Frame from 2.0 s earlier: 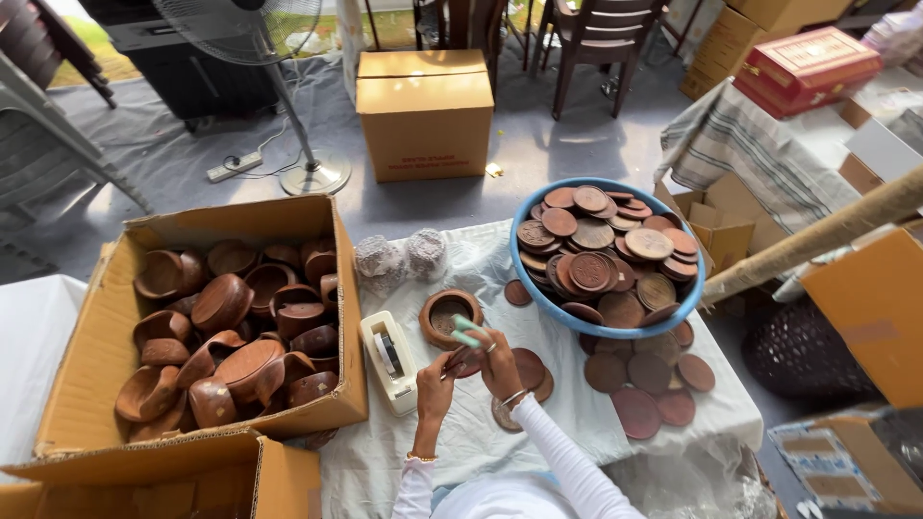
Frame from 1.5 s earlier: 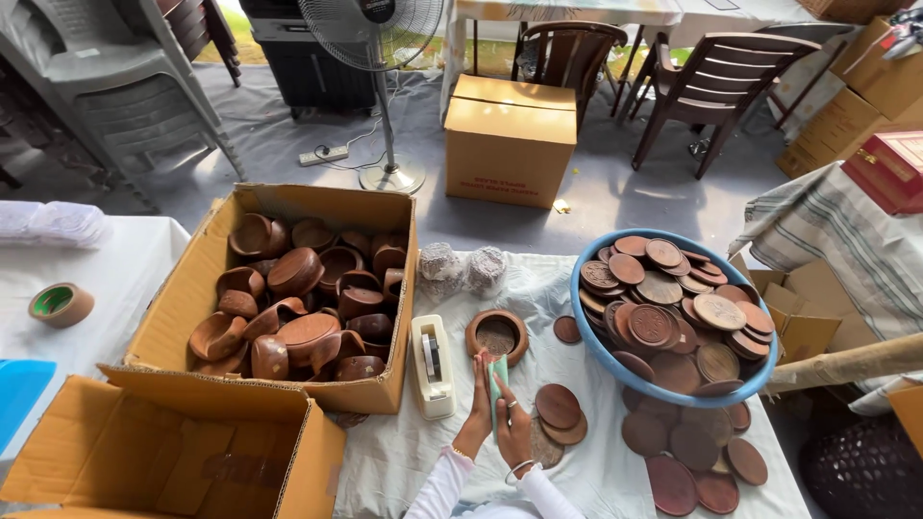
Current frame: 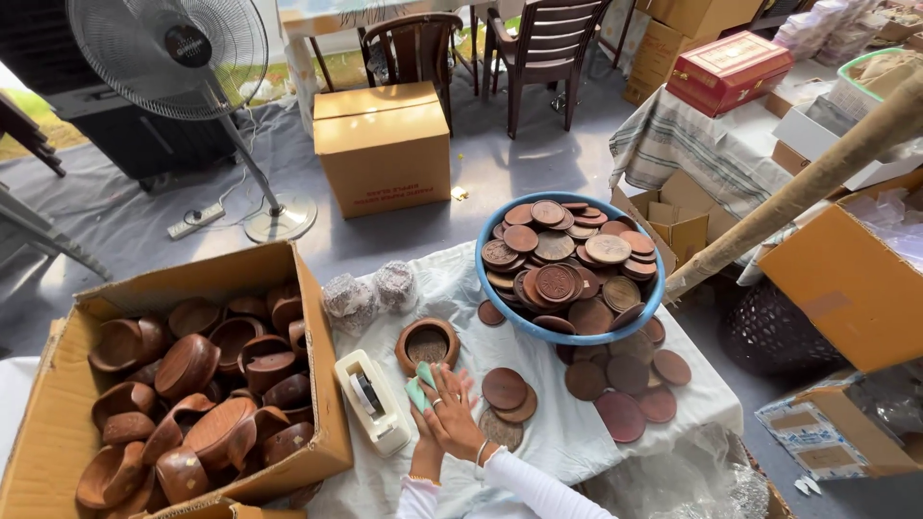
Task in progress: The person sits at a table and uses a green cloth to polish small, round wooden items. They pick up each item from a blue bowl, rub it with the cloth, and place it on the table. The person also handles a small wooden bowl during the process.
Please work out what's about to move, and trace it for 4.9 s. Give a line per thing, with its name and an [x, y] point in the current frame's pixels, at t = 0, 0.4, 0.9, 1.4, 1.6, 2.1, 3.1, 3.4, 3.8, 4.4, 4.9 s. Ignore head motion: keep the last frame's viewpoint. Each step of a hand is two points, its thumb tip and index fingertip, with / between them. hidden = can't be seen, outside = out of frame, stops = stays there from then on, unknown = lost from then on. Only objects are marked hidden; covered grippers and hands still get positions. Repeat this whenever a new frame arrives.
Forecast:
green cloth: [420, 386] [428, 387] [430, 360] [424, 357] [438, 368] [444, 355] [439, 338] [426, 365] [443, 345] [454, 357] [456, 357]
reddish round wooden coaster: hidden [417, 393] [425, 390] [438, 401] [423, 388] [433, 386] [441, 380] [444, 385] [448, 390] [460, 386] [460, 394]
left hand: [412, 386]/[445, 364] [394, 387]/[422, 369] [398, 381]/[426, 364] [418, 380]/[452, 364] [398, 377]/[425, 360] [401, 379]/[432, 359] [404, 374]/[444, 354] [398, 376]/[427, 350] [430, 373]/[449, 359] [471, 387]/[462, 367] [467, 378]/[460, 369]
right hand: [427, 409]/[419, 379] [430, 406]/[425, 379] [431, 380]/[425, 356] [432, 373]/[422, 355] [438, 389]/[432, 369] [445, 373]/[440, 351] [443, 357]/[438, 334] [433, 385]/[426, 356] [450, 349]/[445, 350] [471, 346]/[462, 353] [471, 352]/[465, 356]

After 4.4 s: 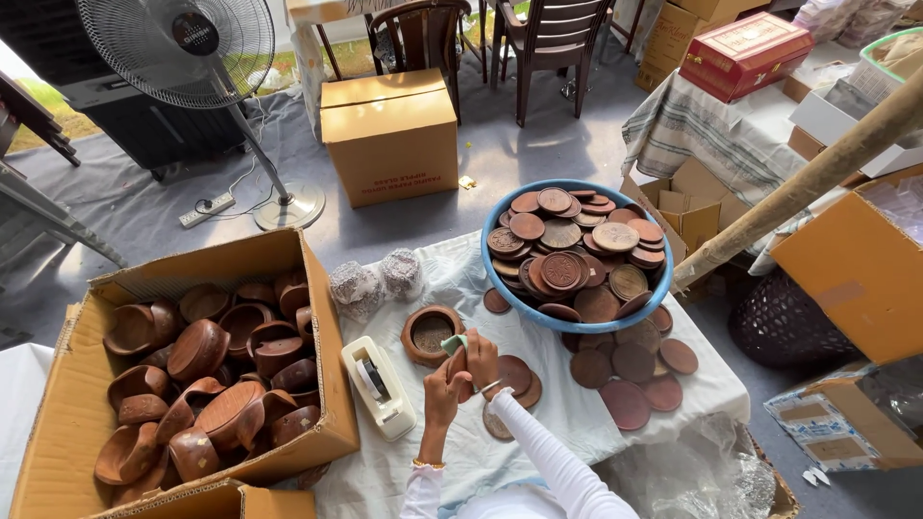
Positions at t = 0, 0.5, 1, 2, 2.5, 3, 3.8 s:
green cloth: [453, 343] [454, 342] [458, 369] [448, 372] [453, 368] [462, 358] [477, 375]
reddish round wooden coaster: [459, 372] [459, 380] [439, 353] [448, 390] [433, 359] [448, 366] [469, 379]
left hand: [468, 372]/[460, 352] [465, 364]/[459, 355] [429, 359]/[429, 347] [432, 357]/[442, 360] [412, 359]/[422, 355] [456, 371]/[446, 360] [424, 487]/[410, 487]
right hand: [470, 332]/[461, 339] [469, 337]/[463, 341] [476, 346]/[463, 343] [432, 345]/[439, 353] [463, 352]/[461, 348] [455, 347]/[454, 336] [472, 343]/[470, 349]

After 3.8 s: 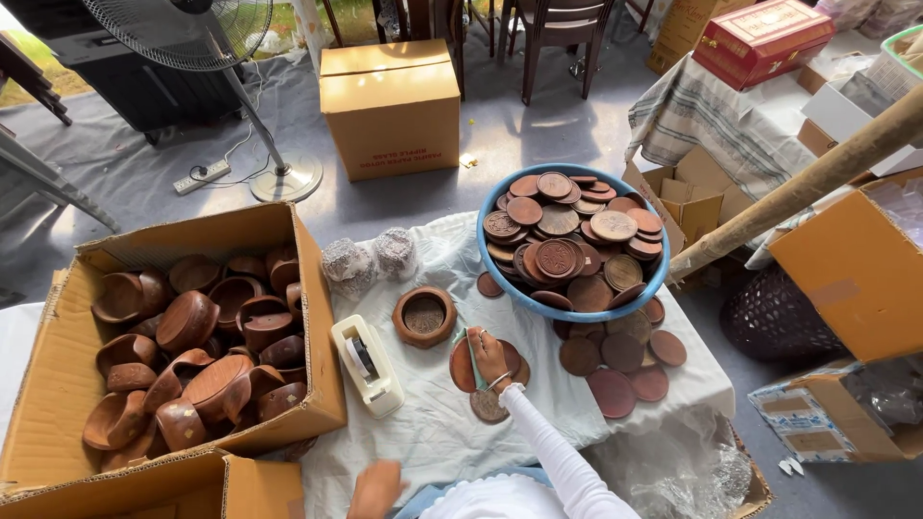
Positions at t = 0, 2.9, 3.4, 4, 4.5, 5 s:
green cloth: [475, 362] [474, 379] [470, 348] [442, 332] [434, 333] [467, 337]
reddish round wooden coaster: [466, 365] [467, 384] [460, 359] [457, 362] [452, 356] [447, 331]
left hand: [414, 467]/[401, 466] [336, 490]/[329, 470] [474, 353]/[459, 325] [458, 362]/[456, 351] [456, 358]/[451, 353] [451, 334]/[443, 325]
right hand: [471, 329]/[469, 335] [460, 348]/[460, 350] [463, 319]/[468, 322] [450, 343]/[444, 334] [443, 339]/[434, 336] [471, 304]/[467, 303]

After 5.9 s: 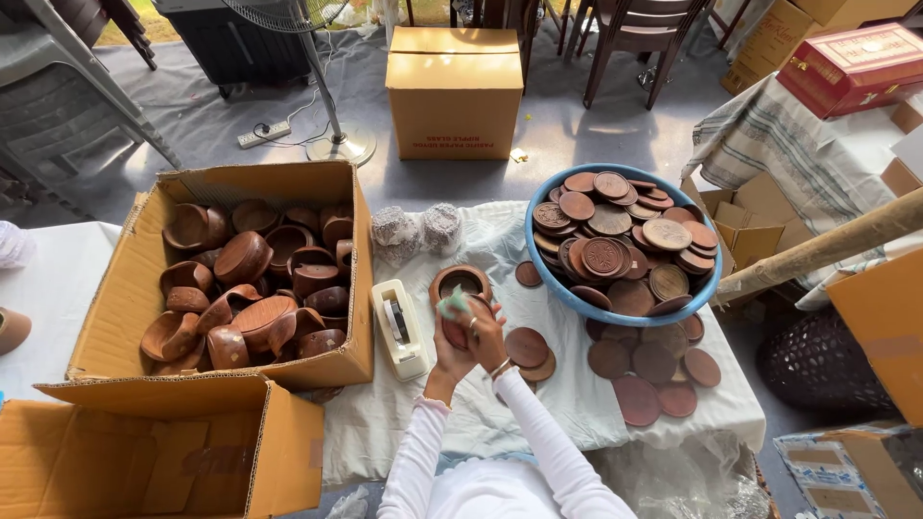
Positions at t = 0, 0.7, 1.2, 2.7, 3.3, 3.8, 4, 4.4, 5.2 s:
green cloth: [454, 306] [477, 302] [470, 298] [485, 307] [476, 305] [478, 306] [499, 315] [550, 334] [609, 277]
reddish round wooden coaster: [457, 326] [456, 317] [460, 323] [471, 291] [460, 288] [464, 292] [486, 295] [533, 326] [605, 272]
left hand: [438, 306]/[482, 295] [433, 309]/[459, 295] [439, 310]/[466, 296] [447, 386]/[460, 398] [447, 387]/[459, 398] [455, 389]/[462, 401] [447, 389]/[454, 401] [460, 369]/[467, 381] [448, 369]/[451, 385]
right hand: [467, 324]/[451, 308] [462, 320]/[476, 294] [472, 314]/[467, 296] [483, 289]/[482, 297] [470, 293]/[489, 290] [475, 288]/[486, 280] [503, 297]/[512, 296] [555, 316]/[558, 313] [608, 259]/[610, 250]

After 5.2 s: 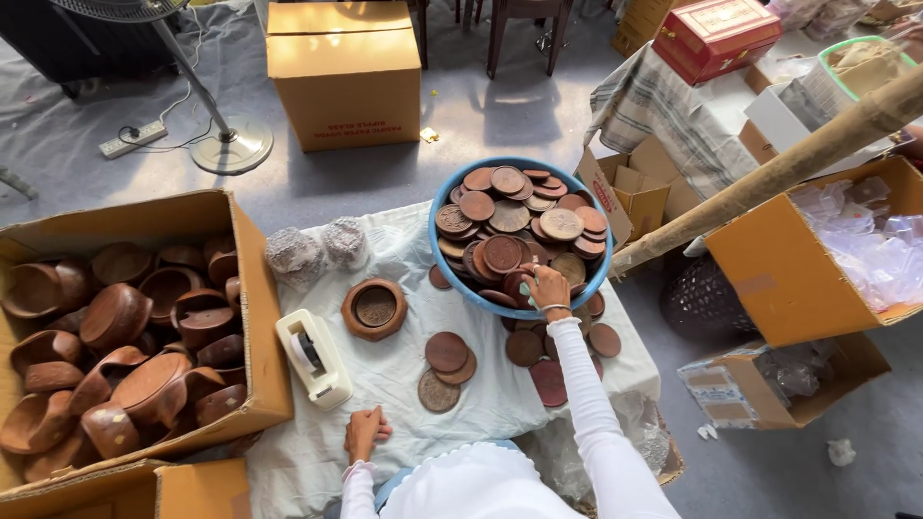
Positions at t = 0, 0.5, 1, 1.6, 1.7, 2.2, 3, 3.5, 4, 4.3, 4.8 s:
green cloth: [526, 291] [506, 309] [433, 356] [392, 344] [384, 345] [383, 332] [392, 335] [390, 347] [412, 369] [402, 353] [413, 352]
dark brown round wooden coaster: [446, 352] [446, 352] [433, 355] [391, 354] [383, 360] [387, 357] [383, 350] [396, 360] [402, 339] [402, 363] [399, 345]
left hand: [379, 405]/[384, 420] [380, 406]/[383, 424] [407, 365]/[396, 363] [375, 354]/[383, 342] [372, 353]/[378, 339] [371, 353]/[376, 338] [367, 350]/[374, 336] [393, 357]/[397, 341] [389, 349]/[386, 331] [396, 357]/[398, 344] [388, 351]/[389, 340]
right hand: [523, 273]/[525, 263] [499, 305]/[506, 292] [426, 377]/[438, 334] [401, 345]/[409, 316] [389, 368]/[382, 344] [389, 356]/[375, 337] [384, 361]/[390, 327] [396, 340]/[389, 323] [429, 340]/[418, 338] [411, 333]/[406, 327] [422, 331]/[420, 325]

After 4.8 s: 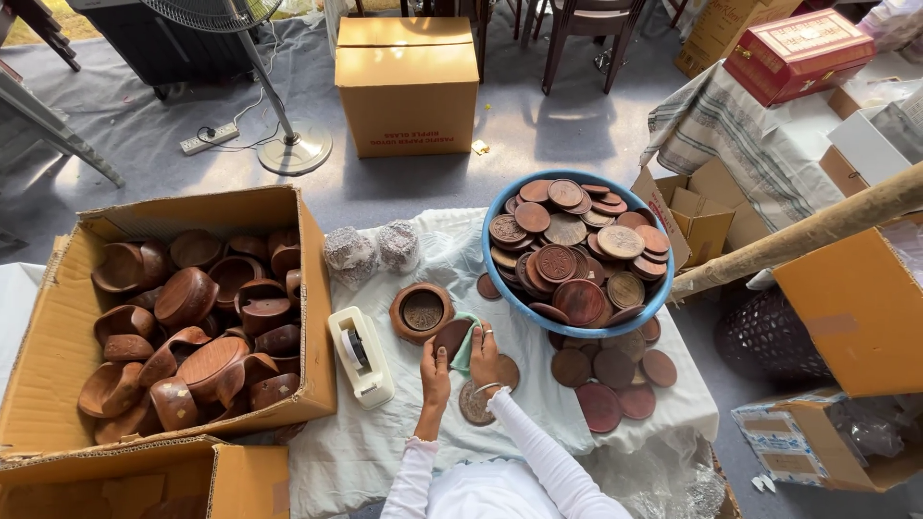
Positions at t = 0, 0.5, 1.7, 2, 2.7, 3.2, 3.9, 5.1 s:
green cloth: [464, 347] [437, 338] [450, 347] [450, 364] [448, 332] [452, 342] [474, 322] [450, 322]
dark brown round wooden coaster: [450, 340] [447, 360] [443, 360] [438, 334] [441, 351] [437, 353] [435, 337] [429, 337]
left hand: [442, 344]/[444, 333] [450, 359]/[450, 349] [447, 354]/[442, 341] [438, 341]/[432, 337] [443, 347]/[440, 337] [448, 350]/[444, 338] [416, 335]/[422, 323] [417, 335]/[422, 321]
right hand: [476, 328]/[473, 322] [446, 349]/[439, 335] [449, 344]/[445, 336] [460, 341]/[458, 336] [448, 335]/[445, 325] [459, 336]/[460, 327] [470, 330]/[470, 318] [442, 347]/[432, 321]

